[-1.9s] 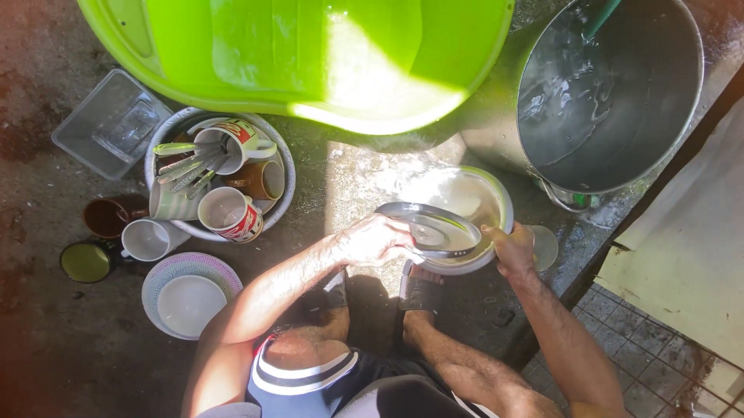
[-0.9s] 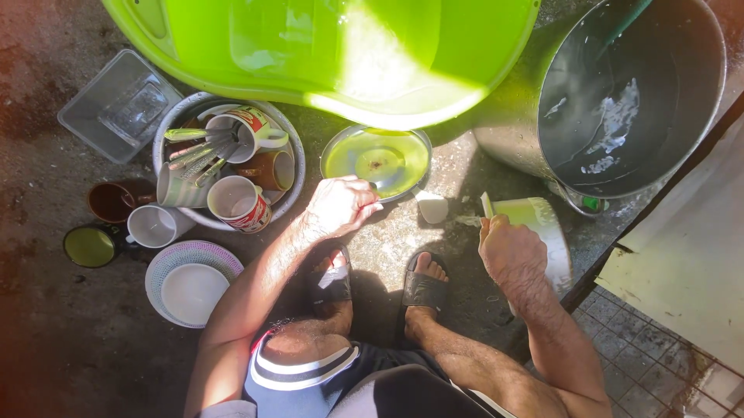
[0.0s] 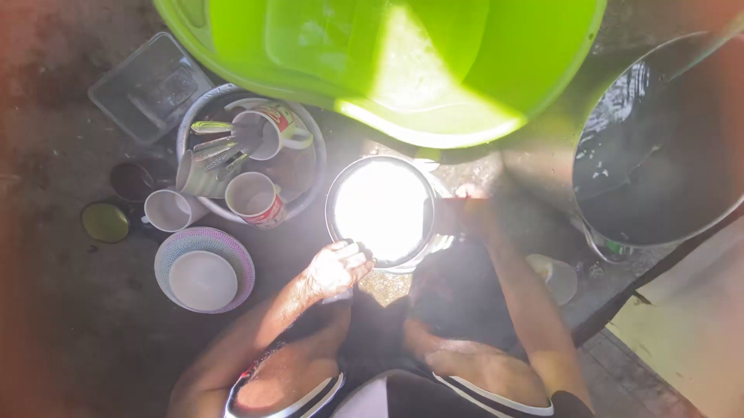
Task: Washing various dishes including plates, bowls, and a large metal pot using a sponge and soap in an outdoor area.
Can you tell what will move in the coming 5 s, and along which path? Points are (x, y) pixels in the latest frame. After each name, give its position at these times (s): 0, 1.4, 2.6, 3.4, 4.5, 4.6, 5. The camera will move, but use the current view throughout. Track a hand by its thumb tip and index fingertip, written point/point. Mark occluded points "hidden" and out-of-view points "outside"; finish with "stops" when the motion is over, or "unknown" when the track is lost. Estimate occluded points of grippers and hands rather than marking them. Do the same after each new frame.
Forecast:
round steel pot lid: (381, 211) (393, 225) (349, 174) (390, 212) (368, 9) stops
metal rice cooker pot: (416, 217) (417, 213) (472, 217) (538, 70) (500, 197) (465, 191) (375, 246)
left hand: (362, 272)/(371, 263) (362, 276)/(374, 264) (338, 269)/(353, 251) (366, 267)/(367, 262) (445, 215)/(442, 182) (400, 208)/(401, 188) (323, 254)/(325, 236)
right hand: (444, 198)/(446, 200) (440, 241)/(438, 228) (525, 236)/(523, 221) (565, 131)/(564, 110) (535, 250)/(540, 229) (533, 244)/(531, 223) (604, 275)/(590, 284)

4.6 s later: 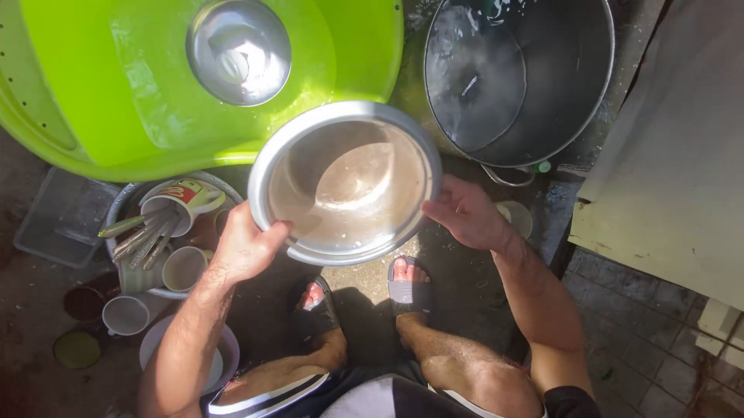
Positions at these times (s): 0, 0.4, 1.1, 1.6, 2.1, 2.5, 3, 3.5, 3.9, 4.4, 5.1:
metal rice cooker pot: (345, 182) (311, 264) (300, 258) (302, 250) (301, 265) (330, 257) (312, 204) (328, 190) stops
white plastic rice paddle: (379, 207) (379, 207) (379, 207) (379, 207) (365, 202) (400, 202) (451, 232) (501, 204) (476, 205) (456, 212) (449, 226)
yellow sponge: (502, 227) (502, 227) (500, 214) (499, 206) (501, 204) (501, 204) (501, 204) (501, 204) (490, 201) (512, 207) (472, 206)
left hand: (286, 225)/(286, 207) (260, 292)/(259, 275) (251, 289)/(249, 268) (254, 285)/(253, 257) (253, 299)/(250, 272) (290, 284)/(284, 252) (276, 218)/(278, 208) (431, 221)/(416, 188) (456, 218)/(453, 227) (443, 227)/(441, 234) (436, 241)/(433, 244)
right hand: (435, 199)/(430, 180) (528, 195)/(523, 210) (496, 205)/(501, 203) (495, 208)/(506, 206) (379, 225)/(392, 192) (418, 224)/(434, 218) (460, 246)/(478, 251) (510, 204)/(511, 208) (490, 199)/(493, 197) (515, 216)/(515, 208) (455, 212)/(464, 220)

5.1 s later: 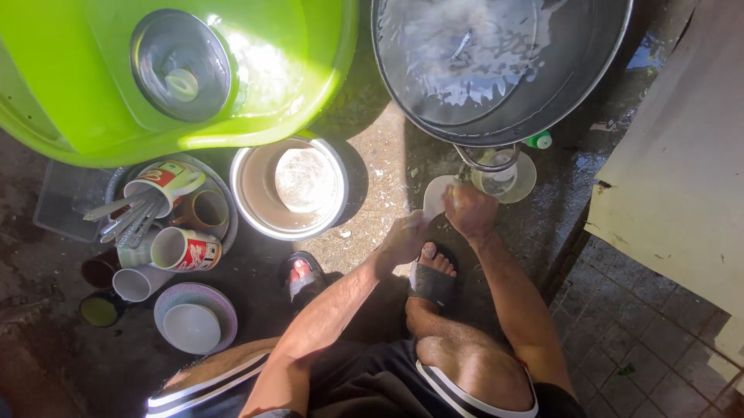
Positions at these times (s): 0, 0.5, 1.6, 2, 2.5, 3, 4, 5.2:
white plastic rice paddle: (431, 209) (421, 224) (433, 198) (436, 194) (403, 185) (375, 152) (441, 184) (427, 191)
yellow sponge: (458, 186) (428, 192) (463, 192) (451, 184) (428, 227) (418, 189) (491, 154) (440, 186)
left hand: (425, 223)/(423, 224) (432, 209)/(419, 232) (430, 212)/(429, 217) (432, 222)/(441, 213) (415, 216)/(421, 208) (405, 191)/(409, 176) (435, 201)/(444, 189) (417, 190)/(436, 211)
right hand: (439, 193)/(450, 201) (437, 199)/(448, 184) (480, 180)/(480, 176) (437, 191)/(450, 195) (477, 160)/(472, 157) (443, 187)/(439, 180) (482, 155)/(490, 157) (412, 221)/(429, 226)

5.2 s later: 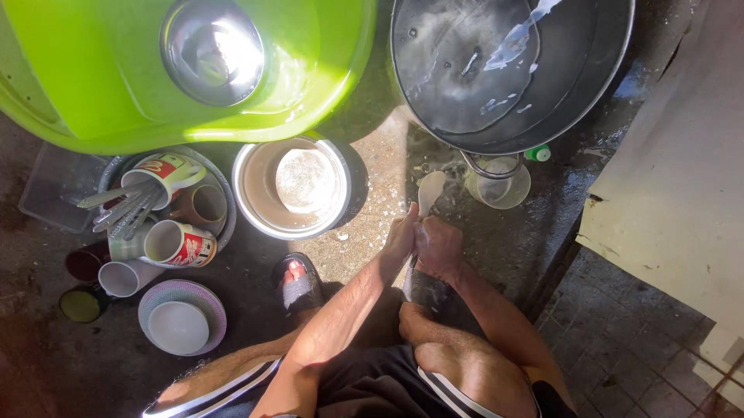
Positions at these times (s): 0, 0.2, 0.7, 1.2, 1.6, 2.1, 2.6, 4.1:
white plastic rice paddle: (424, 206) (420, 194) (427, 189) (429, 182) (419, 182) (411, 176) (391, 136) (385, 141)
yellow sponge: (436, 201) (427, 207) (431, 210) (441, 217) (450, 222) (484, 176) stops
left hand: (413, 204)/(430, 225) (412, 196)/(438, 199) (422, 196)/(452, 198) (418, 193)/(441, 196) (412, 191)/(427, 199) (410, 210)/(414, 187) (405, 157)/(408, 149) (374, 142)/(398, 135)
right hand: (409, 234)/(425, 239) (427, 210)/(427, 210) (427, 211)/(431, 209) (417, 216)/(426, 221) (461, 217)/(465, 223) (508, 52)/(517, 50) (426, 146)/(426, 137) (427, 96)/(424, 95)

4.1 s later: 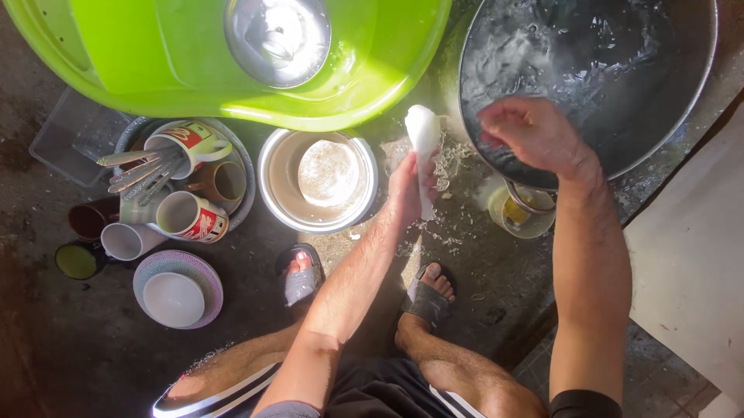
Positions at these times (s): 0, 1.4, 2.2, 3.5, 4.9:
white plastic rice paddle: (424, 153) (439, 177) (411, 149) (418, 195) (417, 192)
dish soap bottle with green cap: (573, 194) (573, 194) (573, 194) (611, 191) (541, 264)
left hand: (414, 152)/(437, 149) (432, 157)/(438, 162) (405, 150)/(435, 157) (423, 201)/(430, 202) (421, 202)/(427, 204)
right hand: (489, 120)/(482, 118) (429, 199)/(433, 192) (407, 205)/(424, 168) (594, 189)/(601, 182) (548, 268)/(547, 261)

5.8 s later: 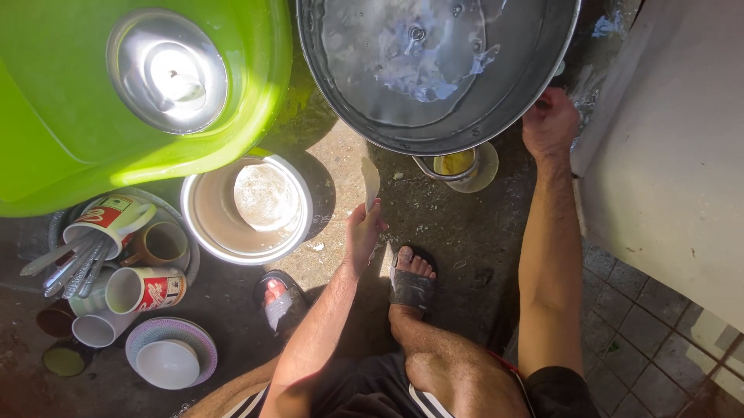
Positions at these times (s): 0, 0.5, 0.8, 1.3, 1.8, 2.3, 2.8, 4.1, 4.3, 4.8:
white plastic rice paddle: (371, 189) (381, 189) (409, 211) (407, 242) (412, 263) (399, 248) (393, 221) (377, 229) (377, 223) (366, 182)
yellow sponge: (453, 163) (455, 163) (457, 204) (415, 227) (422, 259) (403, 263) hidden (360, 278) (420, 270) (459, 190)
left hand: (378, 203)/(383, 208) (381, 203)/(390, 200) (393, 210)/(419, 219) (405, 217)/(420, 244) (405, 238)/(420, 272) (378, 235)/(395, 268) (385, 226)/(404, 235) (368, 226)/(395, 240) (379, 228)/(387, 230) (364, 189)/(374, 177)
right hand: (522, 93)/(536, 92) (435, 155)/(443, 129) (456, 194)/(456, 184) (414, 226)/(422, 226) (429, 235)/(436, 237) (418, 239)/(420, 248) (385, 261)/(382, 254) (366, 268)/(379, 262) (412, 251)/(430, 248) (479, 105)/(475, 109)

